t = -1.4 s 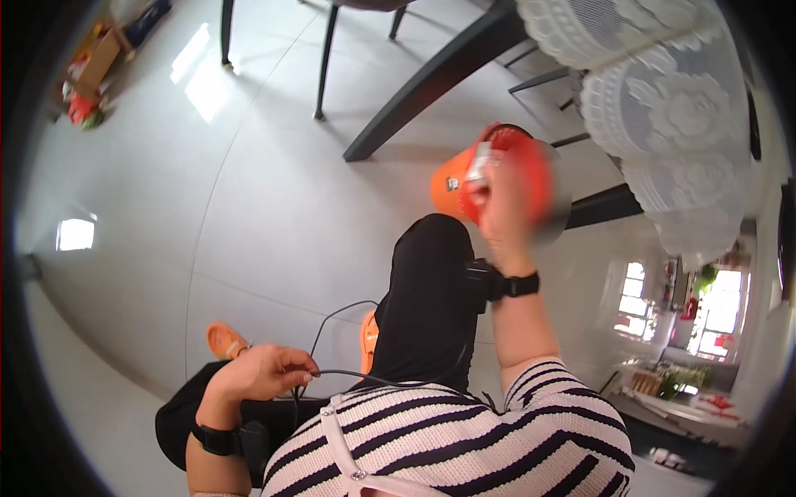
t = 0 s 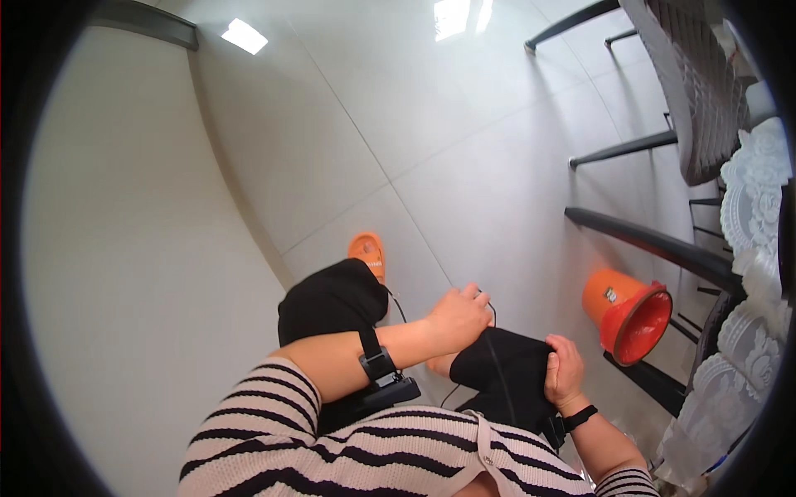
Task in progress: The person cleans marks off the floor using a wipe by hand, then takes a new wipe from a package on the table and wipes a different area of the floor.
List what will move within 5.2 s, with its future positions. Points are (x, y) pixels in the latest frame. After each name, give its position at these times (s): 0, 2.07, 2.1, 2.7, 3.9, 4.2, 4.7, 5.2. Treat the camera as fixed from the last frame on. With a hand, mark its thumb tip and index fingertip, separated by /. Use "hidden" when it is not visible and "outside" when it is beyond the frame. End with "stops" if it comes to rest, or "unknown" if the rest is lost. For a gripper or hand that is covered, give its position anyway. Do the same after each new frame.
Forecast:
left hand: (472, 326)/(470, 319) (339, 334)/(347, 335) (342, 337)/(349, 337) (336, 368)/(344, 367) (282, 381)/(281, 380) (459, 394)/(440, 369) (612, 428)/(592, 409) (650, 466)/(636, 451)
right hand: (554, 350)/(552, 339) (498, 424)/(507, 406) (501, 424)/(511, 406) (455, 447)/(463, 428) (519, 458)/(513, 456) (530, 472)/(535, 466) (589, 483)/(592, 476) (730, 412)/(740, 402)

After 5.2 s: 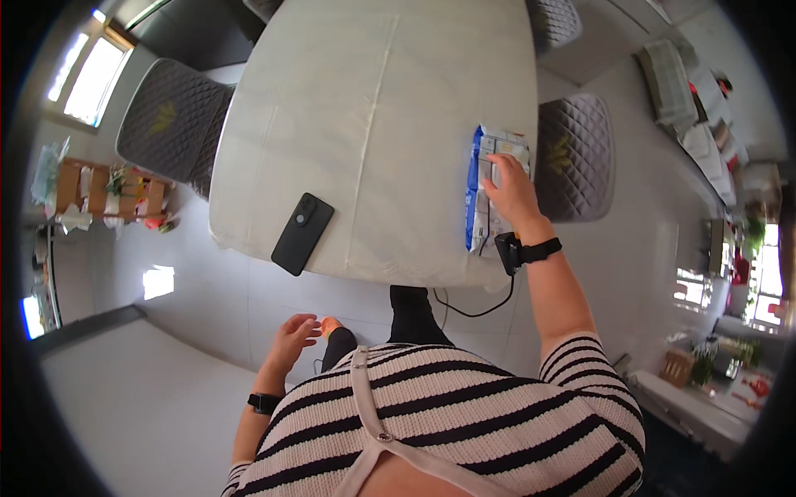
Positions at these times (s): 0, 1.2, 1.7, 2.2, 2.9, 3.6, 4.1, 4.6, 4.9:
left hand: (310, 318)/(314, 315) (326, 325)/(332, 322) (387, 258)/(390, 254) (517, 194)/(521, 180) (506, 197)/(510, 192) (511, 155)/(509, 156) (508, 184)/(516, 176) (515, 189)/(519, 179) (520, 194)/(521, 182)
right hand: (488, 175)/(493, 154) (524, 161)/(522, 163) (494, 159)/(497, 157) (544, 168)/(546, 171) (550, 178)/(550, 181) (543, 161)/(540, 162) (540, 160)/(537, 161) (542, 163)/(541, 165) (553, 164)/(549, 166)

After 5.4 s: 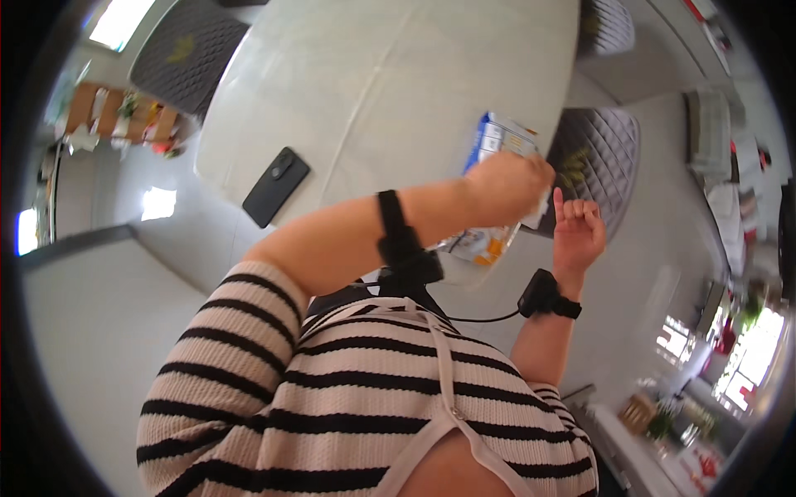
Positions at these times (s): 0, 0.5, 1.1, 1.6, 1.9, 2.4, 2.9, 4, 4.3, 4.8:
blue and white wet wipe package: (493, 193) (493, 193) (493, 193) (488, 186) (495, 186) (490, 182) (486, 175) stops
fresh white wet wipe: (535, 204) (519, 178) (549, 151) (448, 206) (484, 197) (347, 243) (290, 289) (236, 341) (240, 343) (240, 331)
left hand: (522, 197)/(530, 187) (526, 188)/(528, 154) (561, 112)/(564, 127) (500, 189)/(491, 181) (479, 212)/(485, 195) (360, 227)/(352, 225) (289, 294)/(290, 289) (220, 347)/(225, 336) (240, 351)/(242, 335) (233, 345)/(238, 330)
right hand: (591, 210)/(589, 214) (577, 224)/(576, 229) (551, 217)/(552, 221) (561, 216)/(559, 220) (550, 205)/(551, 208) (503, 172)/(501, 177) (387, 200)/(387, 200) (239, 329)/(239, 322) (228, 322)/(227, 319) (248, 324)/(251, 316)

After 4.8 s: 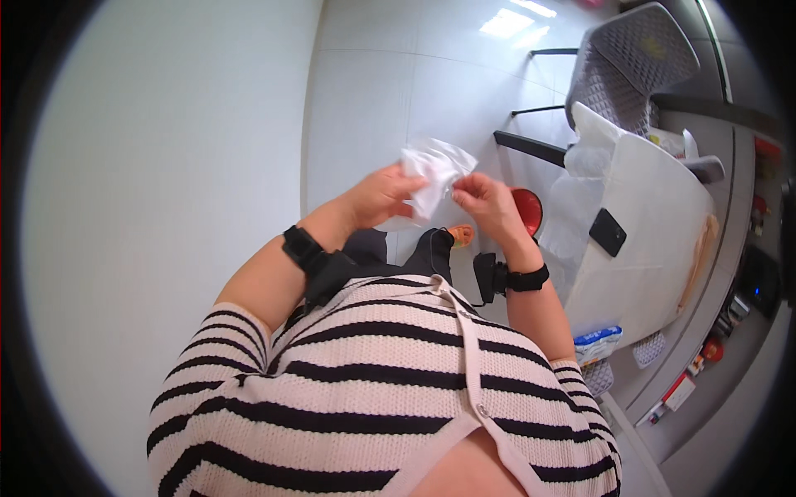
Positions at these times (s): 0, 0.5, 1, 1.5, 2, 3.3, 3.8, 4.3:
fresh white wet wipe: (434, 173) (455, 190) (458, 230) (448, 243) (439, 238) (367, 221) (381, 223) (383, 234)
left hand: (424, 175)/(436, 170) (449, 231)/(466, 190) (451, 238)/(444, 226) (450, 243)/(449, 236) (430, 236)/(434, 226) (367, 221)/(363, 218) (387, 234)/(381, 231) (381, 252)/(377, 249)
right hand: (455, 190)/(458, 185) (451, 190)/(443, 183) (454, 222)/(442, 222) (448, 234)/(445, 243) (438, 229)/(429, 232) (363, 223)/(362, 217) (386, 213)/(382, 211) (390, 221)/(384, 222)

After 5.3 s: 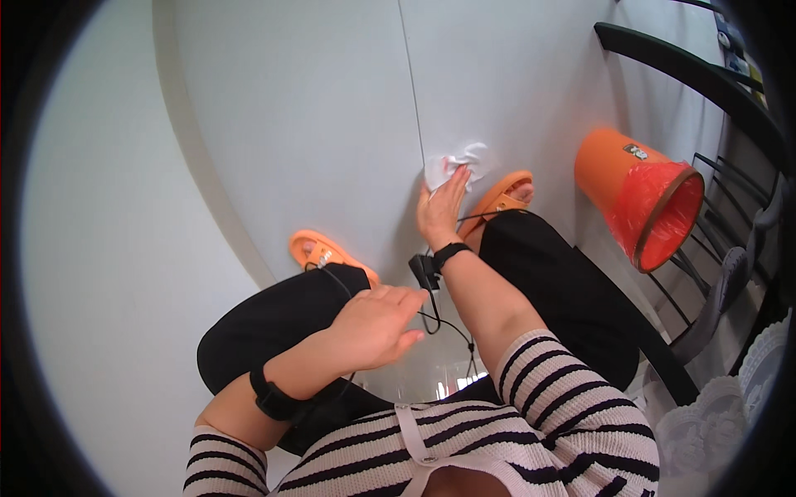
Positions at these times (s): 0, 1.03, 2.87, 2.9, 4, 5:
fresh white wet wipe: (455, 169) outside (396, 14) (396, 16) (400, 80) (397, 21)
left hand: (416, 335)/(422, 295) (309, 255)/(296, 206) (325, 243)/(311, 193) (330, 243)/(316, 192) (389, 281)/(388, 294) (379, 270)/(384, 288)
right hand: (426, 179)/(456, 159) (378, 21)/outside (400, 18)/(399, 17) (401, 18)/(400, 17) (403, 79)/(398, 75) (398, 17)/(395, 15)

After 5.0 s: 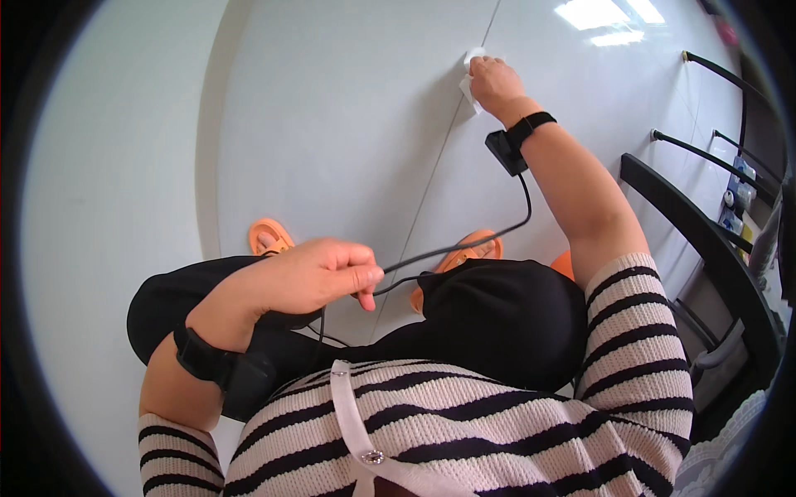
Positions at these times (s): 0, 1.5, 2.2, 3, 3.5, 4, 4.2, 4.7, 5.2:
fresh white wet wipe: (474, 76) (438, 149) (446, 135) (415, 202) (427, 137) (394, 237) (412, 186) (390, 240) (388, 246)
left hand: (380, 270)/(371, 293) (385, 293)/(370, 305) (372, 310)/(356, 323) (360, 328)/(341, 342) (340, 371)/(333, 372) (311, 391)/(299, 381) (304, 374)/(294, 365) (298, 373)/(291, 361) (288, 368)/(280, 354)
right hand: (477, 73)/(475, 69) (443, 137)/(444, 132) (453, 124)/(453, 117) (419, 191)/(417, 180) (435, 122)/(430, 116) (403, 233)/(403, 229) (423, 175)/(423, 171) (399, 232)/(402, 228) (397, 246)/(404, 244)

